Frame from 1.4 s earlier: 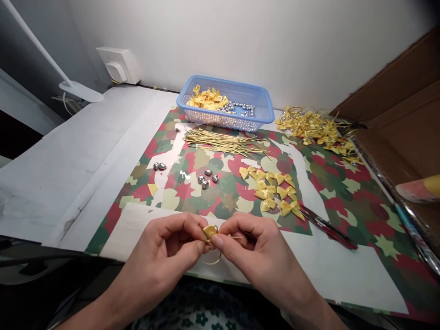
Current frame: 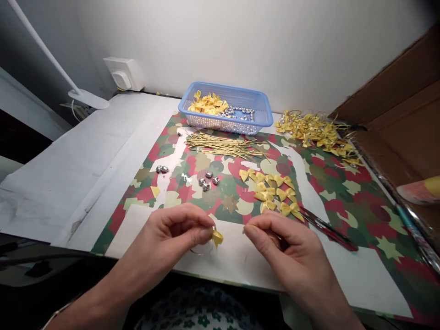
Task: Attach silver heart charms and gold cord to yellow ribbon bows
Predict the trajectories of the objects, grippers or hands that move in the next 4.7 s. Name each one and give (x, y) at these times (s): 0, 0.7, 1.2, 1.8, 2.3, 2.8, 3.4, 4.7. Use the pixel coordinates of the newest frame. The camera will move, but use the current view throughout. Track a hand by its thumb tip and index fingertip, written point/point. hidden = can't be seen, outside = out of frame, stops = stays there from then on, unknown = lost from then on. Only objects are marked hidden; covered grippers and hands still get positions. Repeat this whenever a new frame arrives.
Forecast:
yellow ribbon bow with silver charm and gold cord loop: (216, 237) (245, 238) (253, 239) (231, 234) (230, 232) (231, 234) (227, 226) (237, 232)
red-handled thread snips: (328, 229) (328, 229) (361, 224) (243, 247) (243, 246) (242, 245) (310, 216) (320, 224)
needle with yellow thread: (243, 230) (292, 257) stops
left hand: (216, 227)/(214, 231) (242, 232)/(241, 232) (250, 236)/(244, 230) (228, 238)/(223, 230) (220, 238)/(223, 230) (219, 238)/(225, 230) (220, 231)/(216, 224) (222, 237)/(227, 240)
right hand: (248, 222)/(249, 245) (318, 255)/(303, 244) (355, 236)/(345, 229) (256, 253)/(240, 250) (254, 252)/(242, 249) (252, 247)/(237, 250) (306, 221)/(302, 202) (261, 236)/(252, 253)

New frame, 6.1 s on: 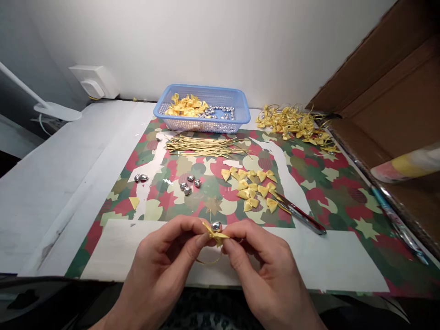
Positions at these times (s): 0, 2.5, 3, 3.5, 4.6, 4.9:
yellow ribbon bow with silver charm and gold cord loop: (215, 234) (326, 146) hidden hidden hidden hidden
needle with yellow thread: (272, 251) (272, 251) (272, 251) (272, 251) (213, 252) (215, 249)
right hand: (228, 236)/(217, 247) (319, 142)/(323, 135) (355, 183)/(352, 172) (279, 233)/(280, 244) (236, 244)/(231, 256) (236, 246)/(236, 264)

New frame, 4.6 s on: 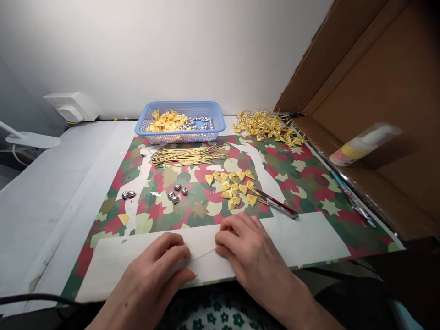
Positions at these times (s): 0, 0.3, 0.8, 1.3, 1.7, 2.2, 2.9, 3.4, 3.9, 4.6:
needle with yellow thread: (205, 253) (206, 248) (216, 241) (203, 244) (196, 253) (213, 254) (199, 251) (200, 243) (212, 257) (204, 260)
left hand: (187, 258)/(191, 257) (183, 244)/(186, 256) (211, 250)/(214, 244) (177, 244)/(175, 270) (169, 243)/(166, 258) (200, 268)/(211, 286) (150, 233)/(151, 262) (163, 217)/(160, 227) (197, 261)/(213, 272) (194, 254)/(190, 269)
right hand: (225, 241)/(221, 252) (220, 241)/(220, 255) (221, 230)/(211, 236) (220, 230)/(210, 235) (214, 248)/(207, 263) (222, 239)/(217, 255) (219, 243)/(212, 259) (219, 240)/(216, 261) (220, 248)/(211, 261) (218, 256)/(217, 281)

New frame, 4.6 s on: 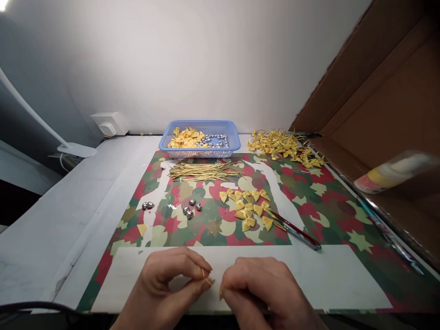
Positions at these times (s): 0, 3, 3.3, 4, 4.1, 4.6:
needle with yellow thread: (216, 285) (357, 249) (337, 249) (369, 237) (381, 241) (273, 251)
yellow ribbon bow: (246, 219) (246, 219) (246, 219) (247, 218) (247, 218) (247, 247)
left hand: (207, 277)/(205, 294) (194, 268)/(177, 273) (203, 260)/(189, 270) (239, 215)/(241, 216) (240, 213)/(241, 214) (238, 243)/(226, 226)

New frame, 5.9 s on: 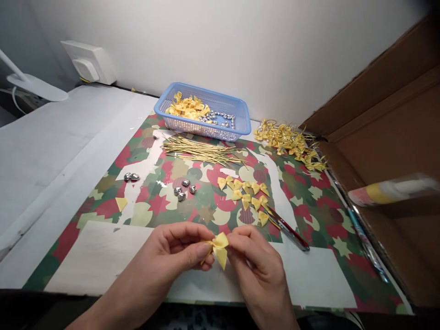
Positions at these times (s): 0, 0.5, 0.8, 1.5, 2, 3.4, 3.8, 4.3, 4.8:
yellow ribbon bow: (219, 247) (221, 250) (222, 250) (221, 254) (222, 253) (207, 236) (210, 240) (202, 236) (202, 236)
silver heart charm: (181, 196) (181, 196) (181, 196) (181, 196) (181, 196) (181, 196) (181, 196) (182, 197) (189, 212)
left hand: (217, 241)/(216, 242) (217, 243)/(218, 245) (215, 243)/(221, 237) (218, 247)/(224, 234) (218, 245)/(225, 233) (198, 233)/(203, 235) (192, 232)/(202, 241) (176, 195)/(189, 193) (187, 212)/(193, 212)
right hand: (232, 240)/(220, 252) (231, 242)/(216, 252) (232, 243)/(215, 252) (231, 246)/(212, 249) (231, 247)/(211, 250) unknown

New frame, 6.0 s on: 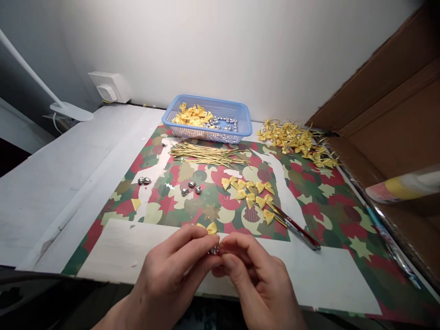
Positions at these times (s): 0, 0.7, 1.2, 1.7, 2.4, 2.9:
needle with yellow thread: hidden (243, 267) (254, 258) (263, 251) (224, 253) (217, 247)
yellow ribbon bow: (208, 228) (208, 228) (210, 240) (215, 240) (215, 238) (209, 236)
silver heart charm: (214, 249) (205, 255) (208, 245) (212, 250) stops
left hand: (210, 249)/(225, 246) (204, 254)/(207, 257) (204, 243)/(202, 238) (198, 234)/(209, 235) (207, 240)/(209, 235) (194, 238)/(204, 239)
right hand: (225, 249)/(214, 248) (270, 257)/(264, 267) unknown

